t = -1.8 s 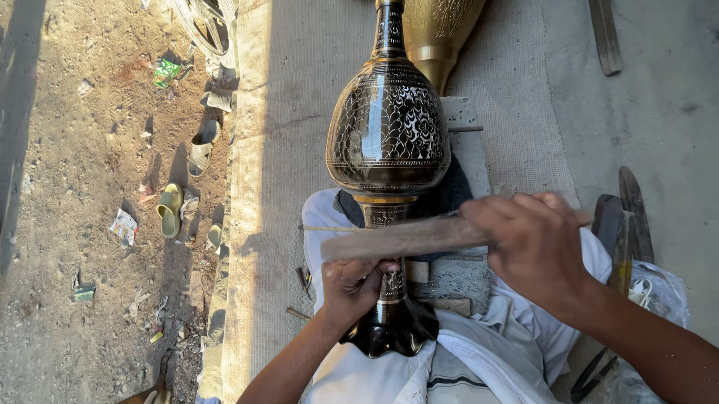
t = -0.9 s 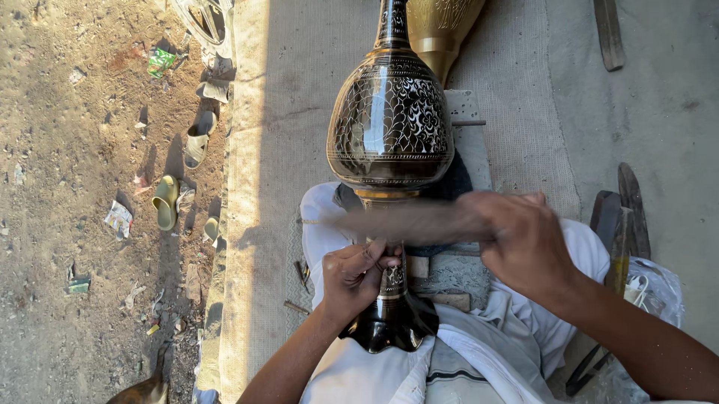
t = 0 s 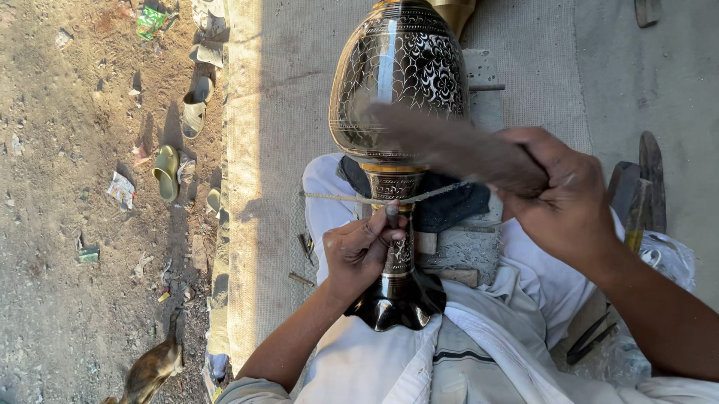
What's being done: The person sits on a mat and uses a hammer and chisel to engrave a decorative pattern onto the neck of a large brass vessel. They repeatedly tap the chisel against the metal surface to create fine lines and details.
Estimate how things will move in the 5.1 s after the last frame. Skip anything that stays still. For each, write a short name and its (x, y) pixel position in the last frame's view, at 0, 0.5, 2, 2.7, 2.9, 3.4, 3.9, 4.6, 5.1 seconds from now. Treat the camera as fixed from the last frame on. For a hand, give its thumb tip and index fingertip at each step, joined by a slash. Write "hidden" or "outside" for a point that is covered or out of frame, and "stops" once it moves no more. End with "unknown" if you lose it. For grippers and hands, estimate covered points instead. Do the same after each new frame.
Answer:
wooden mallet stick: (472, 154) (463, 185) (438, 203) (436, 204) (435, 214) (441, 202) (444, 201) (440, 202) (497, 176)
small steel chisel: (392, 215) (390, 214) (392, 234) (389, 232) (388, 232) (388, 230) (392, 230) (350, 212) (324, 201)
left hand: (392, 227)/(396, 202) (393, 232)/(392, 199) (391, 242)/(397, 226) (393, 243)/(399, 230) (395, 244)/(398, 226) (388, 239)/(397, 228) (395, 243)/(399, 221) (392, 237)/(400, 211) (347, 219)/(326, 187)
right hand: (490, 187)/(481, 152) (513, 209)/(497, 185) (491, 217)/(469, 189) (486, 219)/(472, 188) (491, 223)/(470, 193) (490, 222)/(474, 193) (494, 224)/(481, 188) (485, 200)/(478, 172) (521, 207)/(531, 180)

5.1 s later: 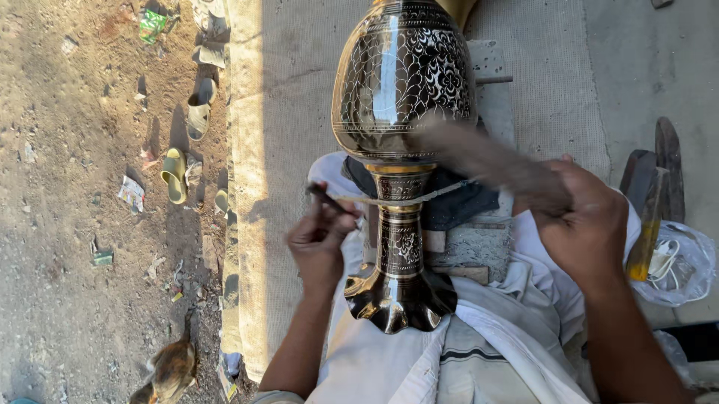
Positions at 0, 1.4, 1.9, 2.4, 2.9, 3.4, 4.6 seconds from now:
wooden mallet stick: (506, 171) (519, 250) (519, 250) hidden hidden hidden hidden
small steel chisel: (330, 202) (300, 191) (329, 189) (395, 213) (472, 240) (490, 247) (512, 173)
flat grey sharpening stone: (637, 180) (658, 187) (515, 82) (457, 65) stops
left hand: (354, 219)/(332, 187) (319, 203)/(293, 175) (350, 204)/(322, 171) (418, 272)/(442, 250) (457, 234)/(456, 220) (457, 240)/(458, 229) (335, 146)/(333, 142)
right hand: (531, 201)/(541, 174) (643, 170)/(665, 196) (503, 131)/(543, 113) (494, 235)/(489, 206) (499, 259)/(479, 235) (504, 240)/(484, 222) (506, 163)/(511, 144)

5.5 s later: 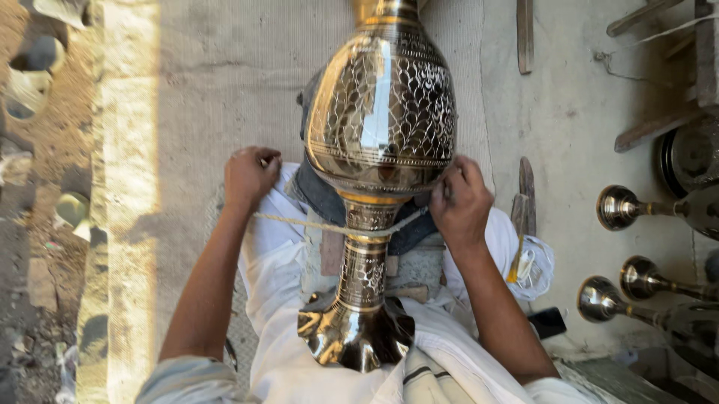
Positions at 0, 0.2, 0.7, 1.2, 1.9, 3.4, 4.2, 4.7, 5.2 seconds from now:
left hand: (283, 153)/(281, 147) (280, 152)/(276, 147) (280, 153)/(277, 146) (279, 152)/(276, 144) (260, 162)/(277, 145) (260, 161)/(273, 148) (262, 159)/(276, 149) (264, 158)/(277, 146) (269, 155)/(279, 148)
right hand: (442, 178)/(446, 164) (439, 176)/(442, 157) (438, 167)/(442, 145) (433, 161)/(439, 135) (430, 156)/(435, 131) (432, 150)/(438, 123) (431, 147)/(437, 123) (435, 149)/(437, 118) (432, 150)/(438, 127)

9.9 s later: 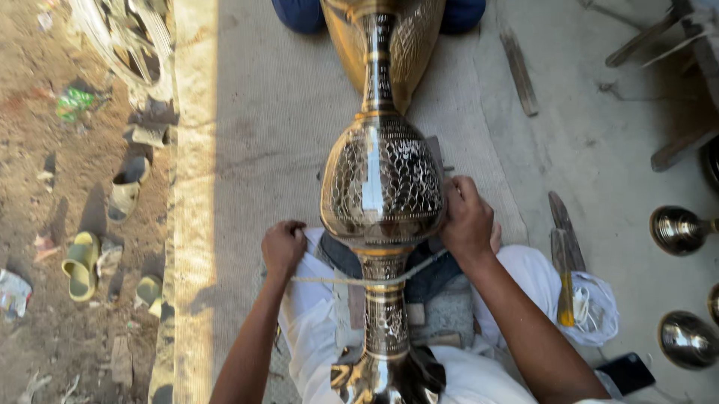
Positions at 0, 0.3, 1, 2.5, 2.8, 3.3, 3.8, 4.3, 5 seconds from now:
wooden mallet stick: hidden hidden hidden hidden hidden hidden (546, 263) (544, 258) (463, 302)
small steel chisel: hidden hidden hidden (386, 304) (335, 284) (335, 282) (401, 310) (412, 315) (397, 305)
left hand: (300, 224)/(304, 218) (299, 224)/(304, 217) (298, 224)/(303, 216) (377, 309)/(379, 285) (336, 296)/(349, 286) (353, 313)/(340, 270) (396, 336)/(404, 292) (393, 337)/(420, 305) (392, 329)/(419, 306)
right hand: (442, 205)/(443, 185) (443, 214)/(443, 191) (441, 204)/(444, 188) (431, 317)/(435, 302) (478, 280)/(482, 263) (446, 264)/(430, 262) (509, 304)/(513, 279) (489, 315)/(489, 286) (488, 310)/(489, 291)

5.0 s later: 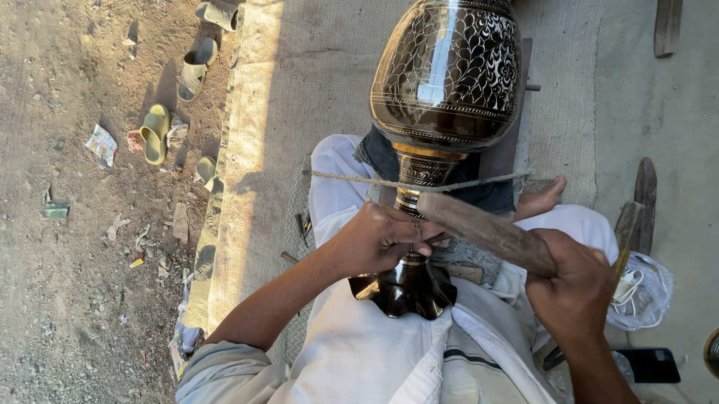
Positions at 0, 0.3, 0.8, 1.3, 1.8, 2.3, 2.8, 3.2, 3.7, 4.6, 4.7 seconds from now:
wooden mallet stick: (500, 238) (512, 223) (597, 204) (539, 168) (538, 169) (498, 208) (526, 194) (513, 207) (577, 188) (568, 168) (631, 163)
small steel chisel: (428, 217) (422, 210) (415, 196) (437, 207) (437, 207) (439, 209) (440, 212) (438, 215) (447, 211) (454, 200) (455, 200)
left hand: (417, 241)/(452, 223) (414, 233)/(426, 204) (418, 221)/(419, 176) (411, 226)/(438, 193) (412, 226)/(436, 195) (416, 227)/(438, 200) (419, 231)/(439, 203) (413, 224)/(442, 203) (415, 229)/(448, 203) (420, 224)/(455, 190) (422, 225)/(453, 189)
right hand: (525, 253)/(534, 233) (525, 266)/(533, 247) (518, 259)/(542, 233) (528, 215)/(544, 189) (544, 221)/(540, 183) (542, 221)/(536, 194) (533, 224)/(537, 203) (543, 231)/(544, 200) (544, 222)/(555, 203) (552, 209)/(566, 180) (543, 212)/(557, 188)

